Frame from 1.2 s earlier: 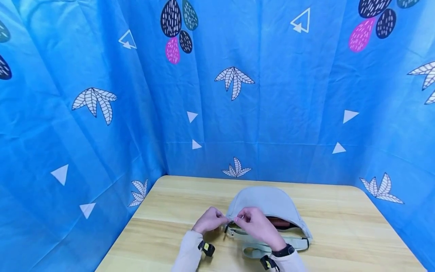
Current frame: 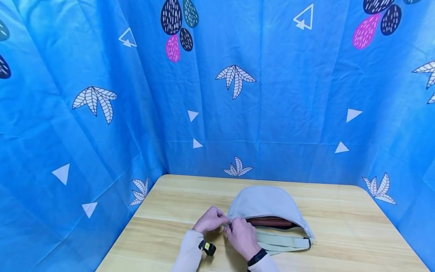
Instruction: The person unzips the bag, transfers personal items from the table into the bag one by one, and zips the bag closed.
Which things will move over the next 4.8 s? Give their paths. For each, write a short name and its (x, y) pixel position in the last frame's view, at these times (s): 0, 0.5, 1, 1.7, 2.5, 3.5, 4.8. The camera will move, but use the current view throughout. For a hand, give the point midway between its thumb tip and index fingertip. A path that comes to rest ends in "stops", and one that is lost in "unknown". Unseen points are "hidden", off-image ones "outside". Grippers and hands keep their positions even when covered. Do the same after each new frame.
right hand: (226, 232) (231, 231) (236, 229) (239, 228) stops

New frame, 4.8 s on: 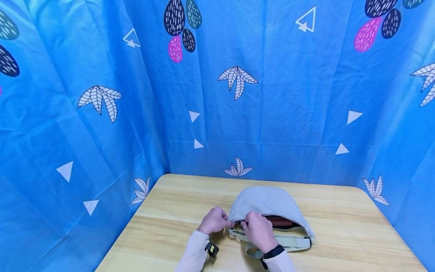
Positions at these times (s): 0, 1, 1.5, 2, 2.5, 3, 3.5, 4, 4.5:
right hand: (242, 227) (245, 228) (246, 229) (247, 228) (248, 228) (250, 229) (252, 227) stops

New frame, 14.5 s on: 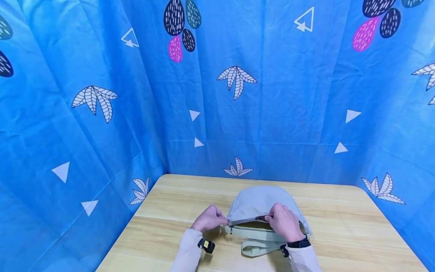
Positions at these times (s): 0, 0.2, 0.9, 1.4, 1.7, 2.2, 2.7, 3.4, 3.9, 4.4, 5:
right hand: (266, 222) (266, 222) (276, 223) (278, 221) (281, 221) (280, 222) (281, 221) (282, 222) (285, 221) (288, 221) (294, 221)

